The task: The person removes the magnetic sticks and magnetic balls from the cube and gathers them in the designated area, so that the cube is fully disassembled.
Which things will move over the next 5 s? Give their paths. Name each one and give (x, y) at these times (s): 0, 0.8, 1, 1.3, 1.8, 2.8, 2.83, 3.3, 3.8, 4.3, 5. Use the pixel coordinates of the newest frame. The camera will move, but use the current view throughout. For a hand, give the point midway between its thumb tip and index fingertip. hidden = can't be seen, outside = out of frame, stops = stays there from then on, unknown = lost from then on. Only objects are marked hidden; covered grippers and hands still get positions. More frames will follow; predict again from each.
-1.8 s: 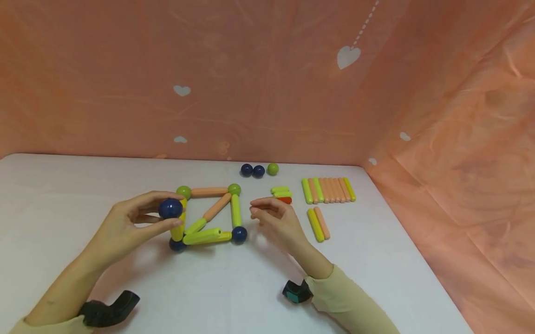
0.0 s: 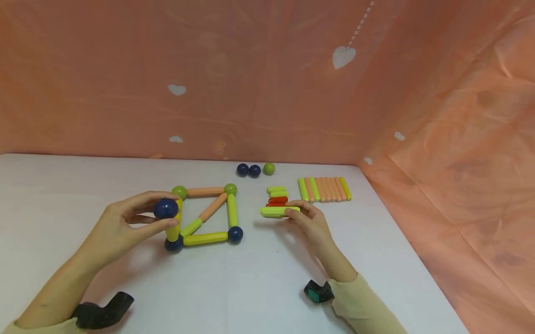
magnetic stick-and-ball frame: (205, 216) (205, 216) (205, 216) (204, 216) (205, 217) (200, 215) (199, 216) (190, 216) (187, 211) stops
long lime magnetic stick: (280, 212) (324, 210) (325, 216) (323, 222) stops
dark blue magnetic ball: (166, 210) (166, 209) (165, 209) (165, 209) (166, 209) (175, 218) (177, 220) (209, 221) (215, 211) stops
long yellow magnetic stick: (171, 231) (171, 231) (171, 231) (171, 231) (171, 231) (179, 238) (180, 239) (205, 239) (210, 228) stops
dark blue magnetic ball: (174, 244) (174, 244) (174, 244) (174, 244) (174, 244) (181, 252) (182, 252) (201, 252) (207, 245) stops
long yellow magnetic stick: (179, 213) (179, 213) (179, 213) (179, 213) (179, 213) (177, 232) (177, 233) (177, 241) (183, 237) hidden hidden
long yellow magnetic stick: (206, 238) (206, 238) (206, 238) (206, 238) (206, 238) (211, 237) (211, 236) (220, 220) hidden hidden hidden
left hand: (173, 211) (172, 211) (172, 211) (172, 210) (174, 212) (178, 240) (179, 241) (199, 244) (206, 234) stops
right hand: (282, 209) (325, 213) (325, 218) (320, 218) (274, 213) (230, 219) (230, 218) (223, 200) (221, 190) (218, 204) (213, 204)

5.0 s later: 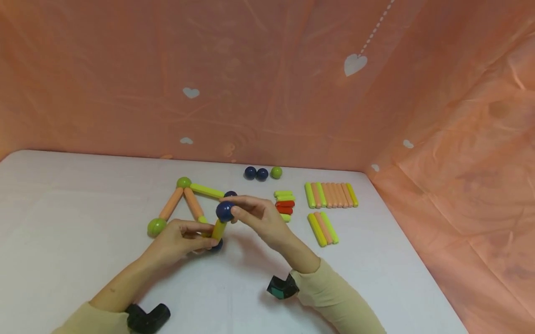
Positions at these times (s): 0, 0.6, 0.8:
dark blue magnetic ball: (225, 212) (263, 177) (276, 172)
right hand: (223, 206) (262, 174) (273, 170)

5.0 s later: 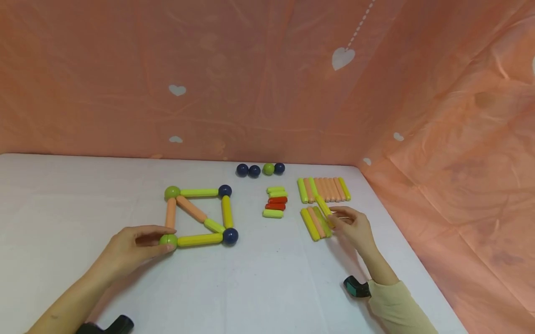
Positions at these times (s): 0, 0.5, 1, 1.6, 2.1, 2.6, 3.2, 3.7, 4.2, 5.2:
long yellow magnetic stick: (325, 210) (328, 221) stops
dark blue magnetic ball: (230, 237) (230, 237) (230, 237) (230, 237) (230, 237) (232, 236) (232, 234) (227, 235) (234, 228) (228, 222)
right hand: (325, 213) (327, 221) (283, 213) (236, 227) (221, 237) (226, 236) (225, 232) (219, 231) (226, 226) (218, 224)

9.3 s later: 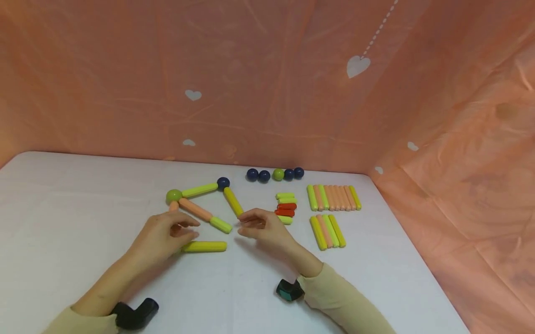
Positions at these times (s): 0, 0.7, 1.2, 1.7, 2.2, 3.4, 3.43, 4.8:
long yellow magnetic stick: (205, 247) (207, 248) (212, 252) (215, 250) (245, 239) (343, 223) (344, 224) (343, 230)
left hand: (194, 230) (170, 213) (172, 222) (174, 230) (173, 223) (166, 201) stops
right hand: (235, 224) (221, 236) (220, 251) (223, 247) (253, 239) (345, 231) (345, 232) (239, 198)

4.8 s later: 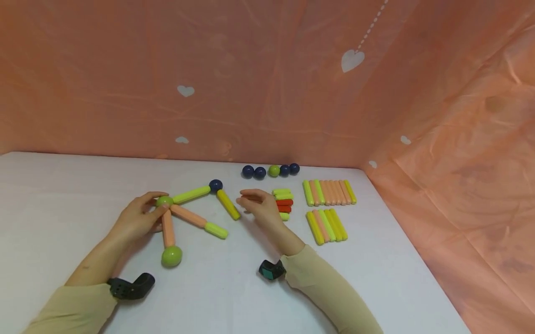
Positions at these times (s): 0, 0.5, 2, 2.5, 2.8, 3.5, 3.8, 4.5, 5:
long yellow magnetic stick: (228, 205) (227, 203) (313, 213) (340, 216) (345, 220) stops
right hand: (235, 196) (217, 195) (302, 199) (331, 202) (336, 207) (305, 198) (265, 201) (210, 225) (208, 234)

